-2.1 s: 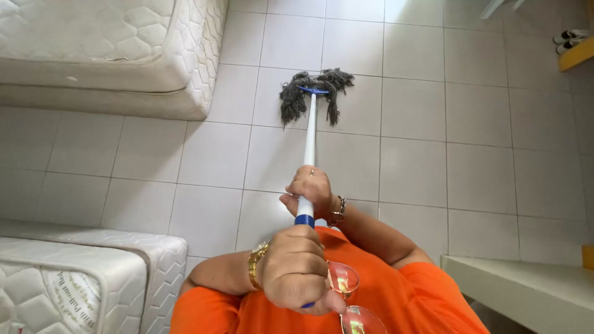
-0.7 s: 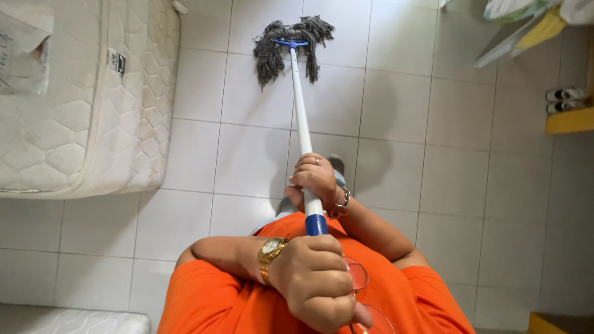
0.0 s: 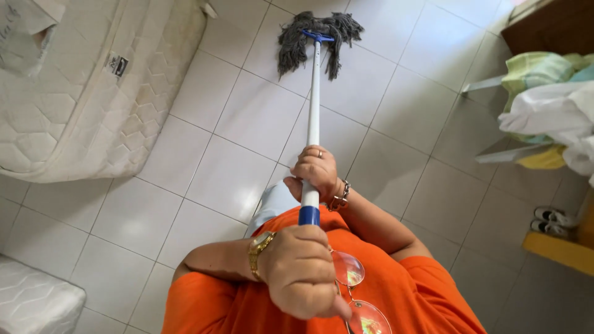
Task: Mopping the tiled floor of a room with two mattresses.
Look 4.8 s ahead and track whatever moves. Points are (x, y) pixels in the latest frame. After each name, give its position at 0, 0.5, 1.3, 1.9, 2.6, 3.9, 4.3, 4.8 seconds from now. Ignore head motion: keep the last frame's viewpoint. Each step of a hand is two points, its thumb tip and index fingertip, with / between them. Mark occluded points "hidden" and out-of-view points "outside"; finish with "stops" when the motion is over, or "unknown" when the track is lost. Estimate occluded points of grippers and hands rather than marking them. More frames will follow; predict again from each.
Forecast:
string mop with white and blue handle: (315, 107) (317, 10) outside outside outside outside outside outside
left hand: (355, 316)/(322, 285) (374, 188)/(350, 163) outside outside outside outside outside outside
right hand: (286, 174)/(296, 172) (304, 96)/(313, 90) outside outside outside outside outside outside

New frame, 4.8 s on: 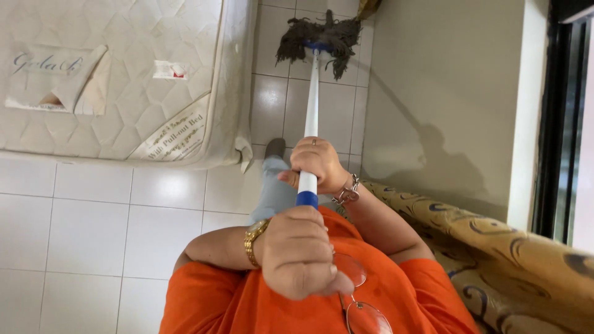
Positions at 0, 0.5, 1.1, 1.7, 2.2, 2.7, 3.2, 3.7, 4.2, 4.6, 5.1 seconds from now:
string mop with white and blue handle: (313, 104) outside outside outside outside outside outside outside outside outside outside
left hand: (358, 291)/(328, 267) (305, 53)/(295, 48) (215, 7)/outside outside outside outside outside outside outside outside outside
right hand: (278, 179)/(302, 171) (278, 45)/(290, 45) (214, 18)/(238, 8) outside outside outside outside outside outside outside outside

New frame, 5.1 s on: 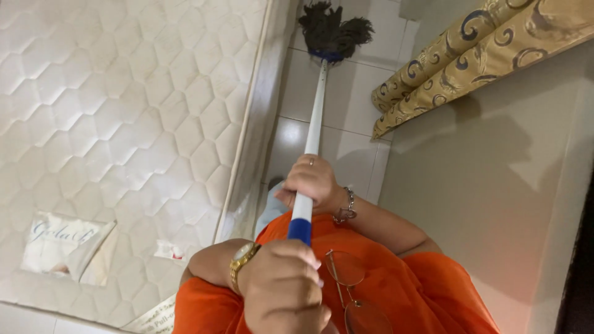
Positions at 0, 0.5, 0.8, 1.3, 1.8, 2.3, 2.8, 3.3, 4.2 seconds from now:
string mop with white and blue handle: (316, 116) outside outside outside (369, 36) (370, 139) (272, 306) outside (372, 172)
left hand: (325, 320)/(323, 310) (348, 112)/(326, 118) outside outside (419, 160)/(405, 153) (419, 270)/(410, 259) outside outside (384, 295)/(362, 302)
right hand: (273, 194)/(289, 191) (287, 78)/(304, 75) outside outside (348, 100)/(357, 100) (352, 174)/(360, 176) (246, 316)/(253, 314) outside (326, 198)/(334, 199)

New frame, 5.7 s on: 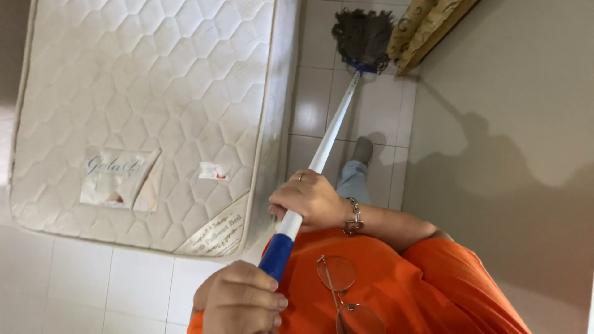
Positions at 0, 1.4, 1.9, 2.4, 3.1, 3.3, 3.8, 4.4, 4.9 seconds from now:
string mop with white and blue handle: (332, 132) outside (348, 139) (383, 161) (393, 301) outside outside outside (323, 327)
left hand: (285, 321)/(279, 317) (417, 111)/(412, 97) outside/(323, 325) (400, 300)/(384, 290) outside outside outside outside outside
right hand: (272, 212)/(277, 206) (376, 71)/(379, 67) (304, 194)/(310, 191) (353, 184)/(357, 183) (359, 302)/(366, 301) outside outside outside (309, 319)/(317, 319)

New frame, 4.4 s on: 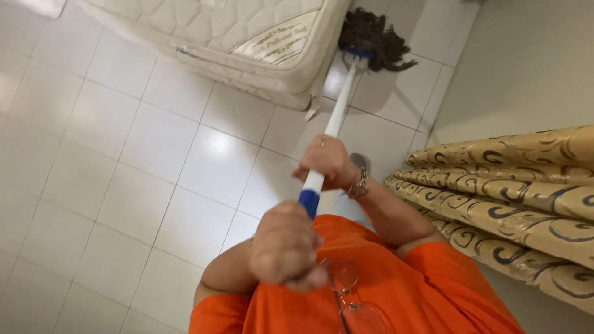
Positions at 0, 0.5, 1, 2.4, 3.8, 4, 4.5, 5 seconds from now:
string mop with white and blue handle: (339, 111) (420, 20) outside outside (447, 22) (439, 43) (327, 184) (273, 292)
left hand: (328, 270)/(309, 257) (433, 119)/(430, 109) (520, 141)/(511, 136) outside (449, 157)/(440, 149) (436, 179)/(434, 172) (292, 323)/(287, 324) outside
right hand: (292, 171)/(309, 171) (374, 82)/(385, 78) (394, 95)/(405, 83) outside (406, 94)/(415, 93) (397, 110)/(407, 110) (286, 215)/(295, 214) outside/(247, 332)

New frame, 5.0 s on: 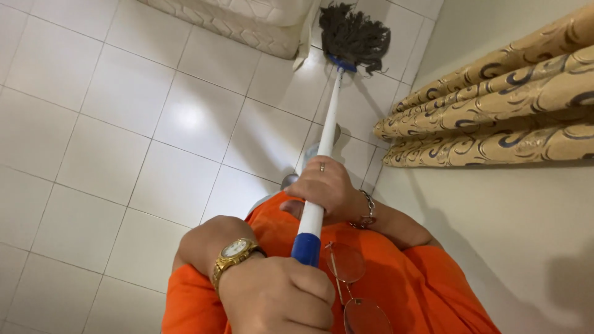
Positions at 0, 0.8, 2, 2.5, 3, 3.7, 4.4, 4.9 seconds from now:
string mop with white and blue handle: (329, 125) (367, 81) (390, 40) (385, 105) (462, 18) (447, 25) (378, 101) (334, 192)
left hand: outside/(302, 329) (299, 235)/(293, 260) (382, 128)/(377, 120) (363, 300)/(372, 289) (469, 143)/(460, 127) (426, 142)/(426, 134) (335, 230)/(337, 225) (283, 331)/(282, 327)
right hand: (280, 209)/(292, 192) (299, 176)/(318, 159) (347, 84)/(356, 85) (321, 165)/(331, 165) (392, 73)/(403, 73) (396, 93)/(401, 92) (336, 156)/(343, 158) (298, 237)/(303, 238)

